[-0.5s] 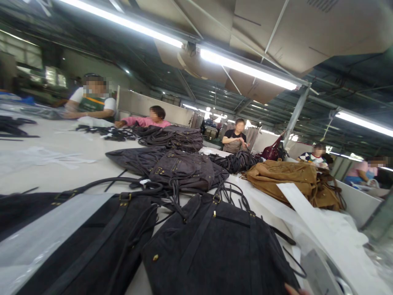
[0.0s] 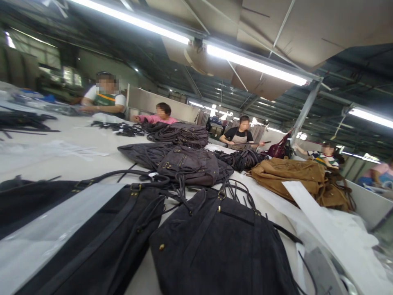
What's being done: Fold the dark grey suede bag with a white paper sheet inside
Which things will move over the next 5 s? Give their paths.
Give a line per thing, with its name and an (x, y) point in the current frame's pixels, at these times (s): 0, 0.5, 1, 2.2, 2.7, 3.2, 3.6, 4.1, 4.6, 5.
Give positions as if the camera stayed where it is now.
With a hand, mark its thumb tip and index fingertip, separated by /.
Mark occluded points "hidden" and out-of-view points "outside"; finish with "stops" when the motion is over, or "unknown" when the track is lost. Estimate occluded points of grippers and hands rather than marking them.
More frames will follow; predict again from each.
dark grey suede bag: (222, 248) (222, 248) (218, 218) (230, 211) (233, 213) (236, 205) (233, 211) (230, 214) (238, 205) (233, 215)

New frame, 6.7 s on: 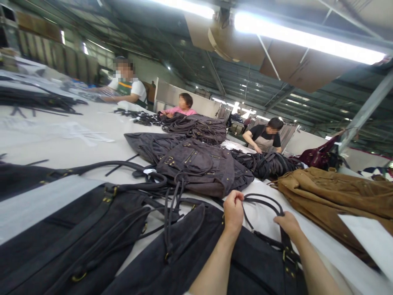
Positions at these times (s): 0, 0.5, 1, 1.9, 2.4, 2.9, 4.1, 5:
dark grey suede bag: (212, 266) (230, 264) (230, 265) (242, 272) (236, 271) (221, 256) (219, 258) (217, 261)
left hand: (237, 199)/(243, 198) (248, 183)/(250, 175) (260, 194)/(263, 188) (296, 203)/(307, 193) (291, 204)/(297, 201) (282, 200)/(289, 198) (289, 195)/(287, 206) (280, 196)/(288, 197)
right hand: (273, 209)/(278, 214) (314, 173)/(318, 173) (331, 185)/(328, 175) (325, 215)/(327, 218) outside unknown

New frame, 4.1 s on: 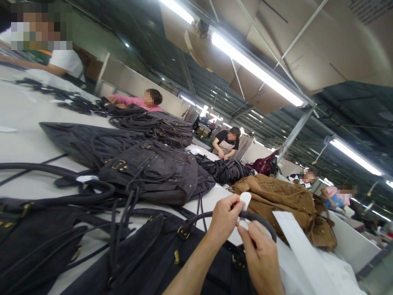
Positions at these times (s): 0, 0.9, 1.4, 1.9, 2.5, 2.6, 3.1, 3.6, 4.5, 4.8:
dark grey suede bag: (178, 275) (176, 278) (178, 279) (179, 279) (184, 279) (183, 279) outside outside outside outside
small white paper strip: (244, 209) (244, 209) (246, 208) (244, 208) (237, 189) (236, 187) (222, 210) stops
left hand: (243, 204)/(241, 214) (236, 205)/(242, 206) (236, 207)/(241, 210) (239, 208)/(244, 211) (215, 222)/(226, 198) (212, 229)/(223, 206) (219, 255)/(224, 238) outside unknown
right hand: (242, 231)/(237, 239) (241, 205)/(240, 215) (247, 198)/(245, 203) (247, 195)/(248, 200) unknown

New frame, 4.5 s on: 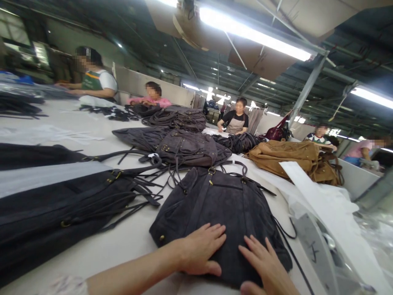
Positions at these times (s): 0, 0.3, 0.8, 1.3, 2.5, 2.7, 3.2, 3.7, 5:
dark grey suede bag: (222, 221) (221, 223) (219, 222) (222, 211) (222, 206) (221, 205) (220, 207) (220, 206) (219, 203)
left hand: (222, 281)/(229, 240) (208, 290)/(212, 248) (206, 284)/(213, 250) (214, 238)/(220, 219) (220, 224)/(216, 205) (220, 222)/(215, 207) (213, 215)/(210, 218) (210, 227)/(212, 226) (225, 231)/(222, 232)
right hand: (244, 284)/(240, 247) (234, 294)/(233, 241) (239, 282)/(229, 251) (236, 245)/(242, 234) (232, 217)/(238, 213) (257, 238)/(250, 214) (267, 242)/(257, 235) (243, 233)/(234, 218) (237, 247)/(227, 237)

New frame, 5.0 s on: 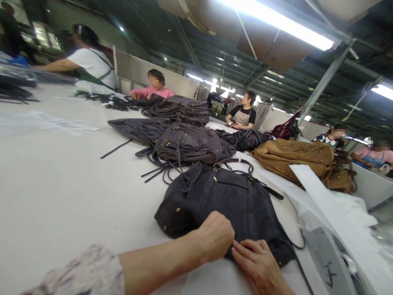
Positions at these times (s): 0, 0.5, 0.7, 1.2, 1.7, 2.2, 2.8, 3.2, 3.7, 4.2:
dark grey suede bag: (224, 211) (225, 209) (225, 209) (224, 207) (226, 209) (227, 212) (225, 215) (228, 217) (230, 218) (227, 210)
left hand: (230, 247)/(227, 248) (244, 250)/(253, 230) (244, 249)/(253, 229) (243, 247)/(253, 228) (244, 252)/(258, 233) (241, 255)/(260, 247) (241, 252)/(262, 251) (239, 254)/(261, 256) (240, 266)/(258, 264) (203, 250)/(216, 241)
right hand: (244, 268)/(232, 254) (296, 252)/(296, 239) (288, 263)/(284, 242) (291, 243)/(287, 237) (281, 263)/(280, 263) (288, 270)/(285, 256) outside/(285, 271) (279, 217)/(276, 215) (253, 241)/(252, 225) (221, 225)/(216, 212)

